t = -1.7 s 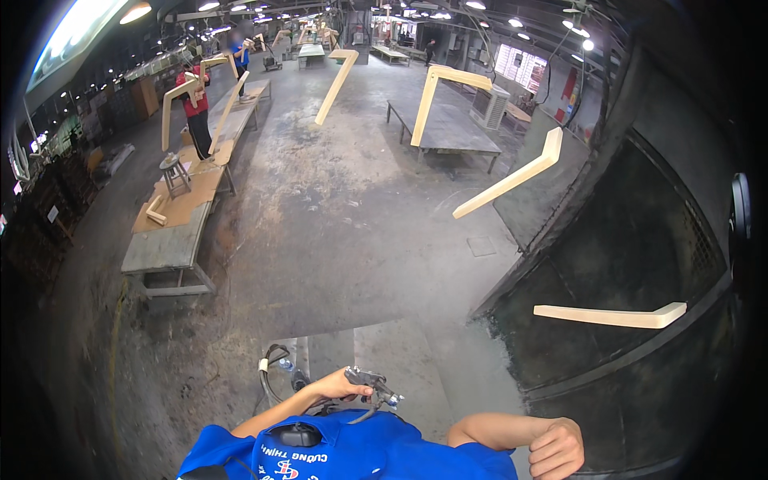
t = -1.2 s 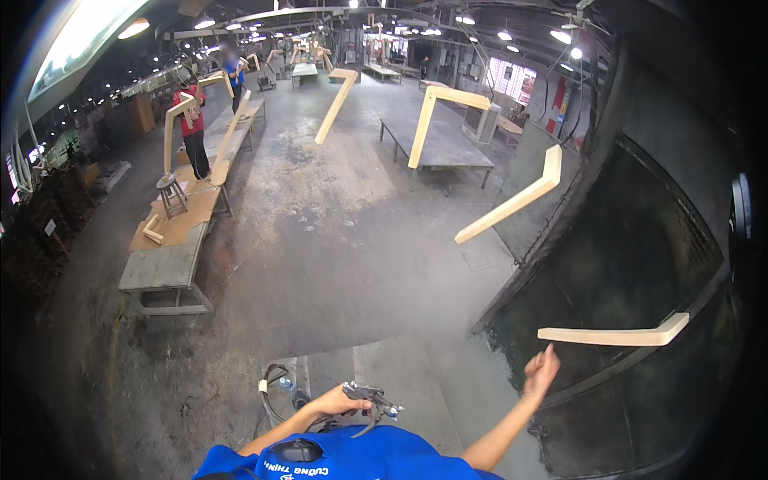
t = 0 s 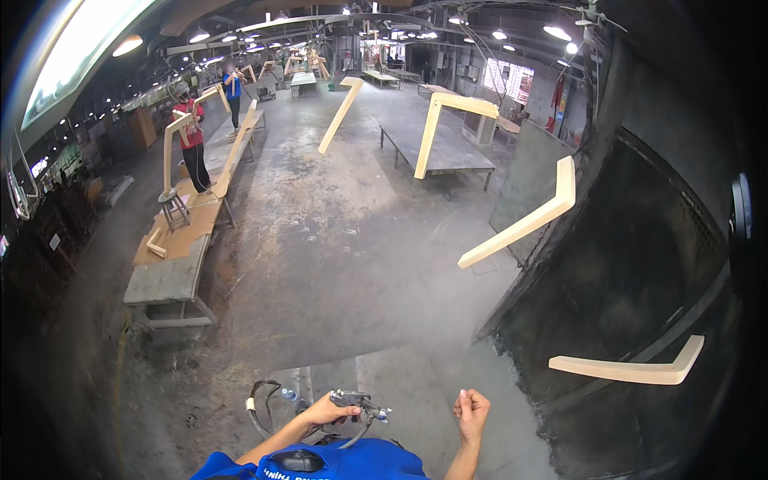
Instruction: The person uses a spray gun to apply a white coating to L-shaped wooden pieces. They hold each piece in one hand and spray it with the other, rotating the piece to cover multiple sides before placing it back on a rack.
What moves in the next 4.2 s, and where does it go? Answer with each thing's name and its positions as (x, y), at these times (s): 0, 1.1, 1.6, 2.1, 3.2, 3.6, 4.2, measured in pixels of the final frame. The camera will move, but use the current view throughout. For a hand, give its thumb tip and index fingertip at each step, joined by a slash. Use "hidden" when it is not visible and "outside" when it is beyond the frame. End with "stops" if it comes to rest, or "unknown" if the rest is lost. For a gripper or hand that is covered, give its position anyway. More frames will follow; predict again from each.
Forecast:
metal spray gun with hose: (356, 403) (335, 359) (326, 417) outside hidden hidden hidden
L-shaped wooden piece: (636, 373) (636, 373) (636, 373) (636, 373) (652, 379) (669, 367) (672, 392)
left hand: (362, 409)/(358, 413) (339, 368)/(354, 362) (324, 433)/(327, 396) outside (640, 400)/(636, 402) (638, 404)/(640, 392) (631, 414)/(642, 397)
right hand: (463, 391)/(462, 407) (386, 439)/(351, 434) outside outside unknown

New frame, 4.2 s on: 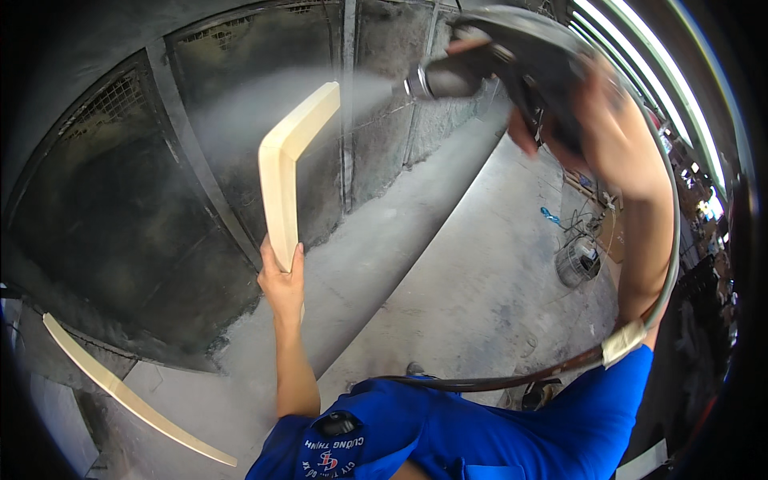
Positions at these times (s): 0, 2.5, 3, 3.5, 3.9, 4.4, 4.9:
metal spray gun with hose: (516, 66) (502, 235) (524, 209) (472, 229) (591, 149) (585, 95) (578, 197)
L-shaped wooden piece: (278, 180) hidden hidden (436, 120) (444, 115) (454, 124) (454, 124)
L-shaped wooden piece: (126, 397) (126, 397) (126, 397) (126, 397) (126, 397) (126, 397) (159, 279)
right hand: (583, 58)/(516, 86) (499, 237)/(495, 251) (528, 228)/(526, 213) (471, 230)/(469, 240) (606, 169)/(576, 144) (584, 83)/(570, 93) (588, 203)/(569, 186)

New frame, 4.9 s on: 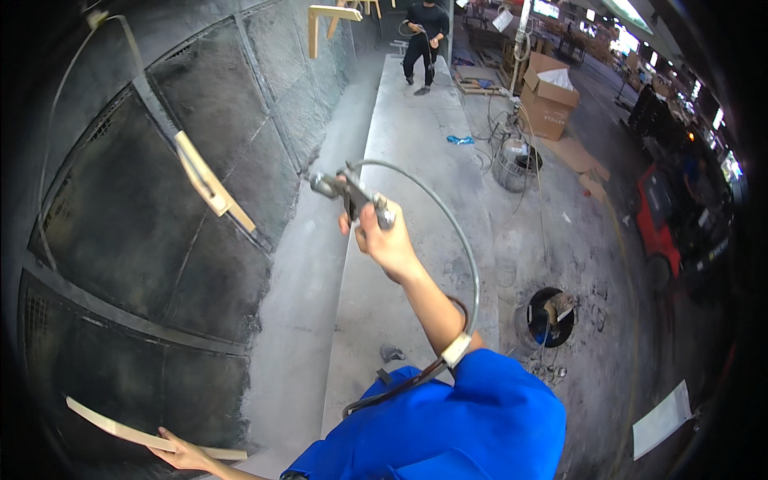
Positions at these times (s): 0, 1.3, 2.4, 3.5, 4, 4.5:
metal spray gun with hose: (352, 196) (50, 385) (288, 339) (298, 314) (246, 311) (327, 334)
L-shaped wooden piece: (134, 436) (128, 431) hidden hidden (114, 271) hidden
left hand: (162, 432)/(151, 442) (168, 449)/(153, 451) unknown
right hand: (363, 200)/(339, 183) (54, 405)/(77, 381) (300, 344)/(284, 341) (294, 323)/(292, 317) (253, 340)/(239, 303) (312, 339)/(322, 344)

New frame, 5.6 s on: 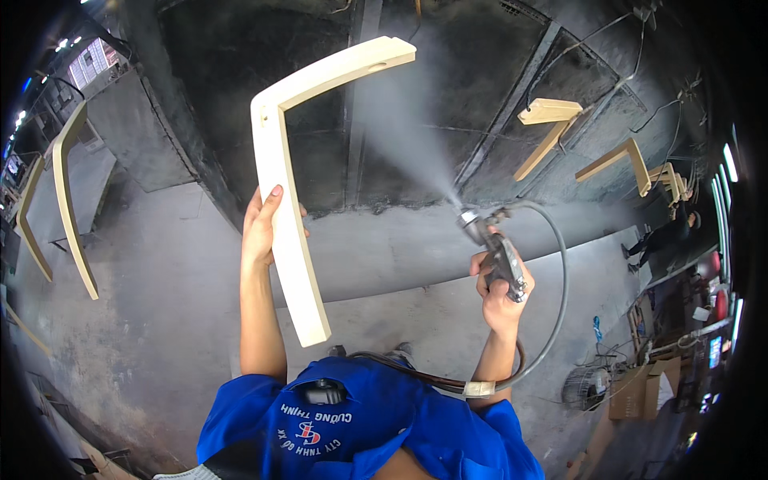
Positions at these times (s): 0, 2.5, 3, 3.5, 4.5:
metal spray gun with hose: (496, 250) (485, 293) (526, 273) (556, 285) (471, 245)
L-shaped wooden piece: (271, 144) hidden hidden hidden (502, 90)
right hand: (500, 276)/(492, 232) (494, 298)/(472, 301) (527, 288)/(514, 274) (551, 317)/(553, 266) (471, 254)/(463, 254)

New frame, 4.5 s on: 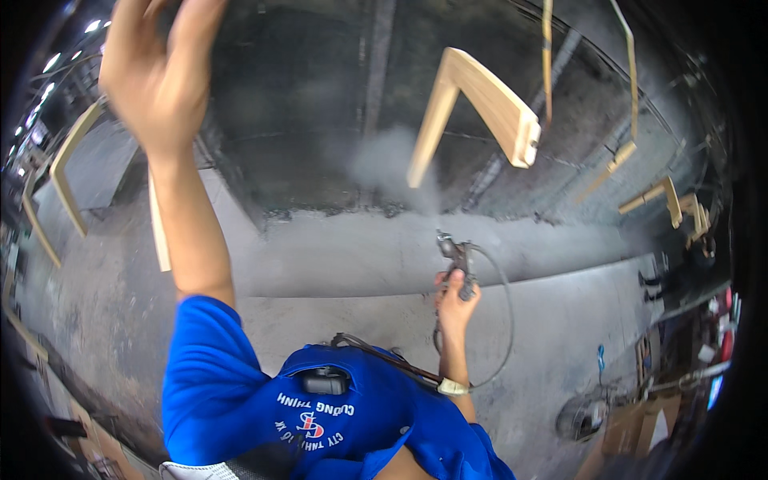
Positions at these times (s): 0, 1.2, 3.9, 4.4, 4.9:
metal spray gun with hose: (458, 259) (379, 94) (406, 327) (439, 319) (381, 382)
L-shaped wooden piece: (158, 228) (144, 105) hidden hidden (378, 30)
left hand: outside (177, 180)/(171, 168) unknown
right hand: (457, 269)/(450, 267) (382, 114)/(375, 96) (403, 339)/(401, 311) (421, 341)/(441, 302) (386, 425)/(395, 351)

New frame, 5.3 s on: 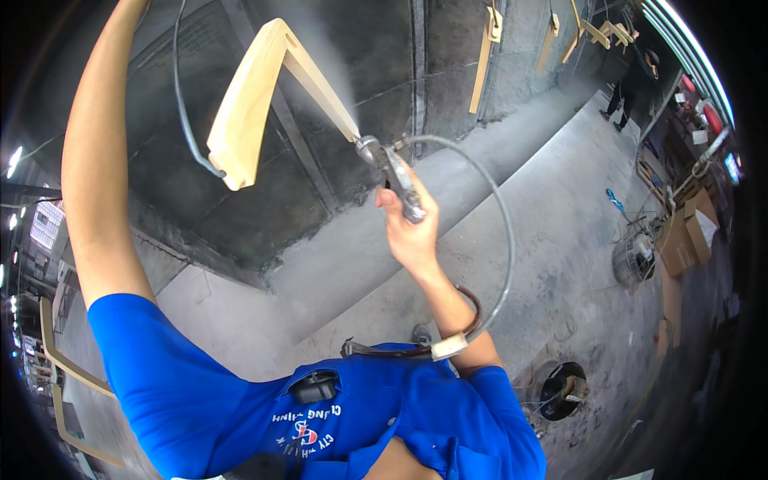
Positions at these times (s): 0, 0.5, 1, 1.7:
metal spray gun with hose: (391, 172) (461, 156) outside (452, 198)
L-shaped wooden piece: (271, 48) (323, 72) (322, 66) (338, 47)
L-shaped wooden piece: (53, 353) (53, 353) (53, 353) (137, 247)
left hand: outside outside outside (158, 285)/(129, 286)
right hand: (378, 191)/(389, 160) (445, 165)/(458, 136) outside (465, 223)/(451, 186)

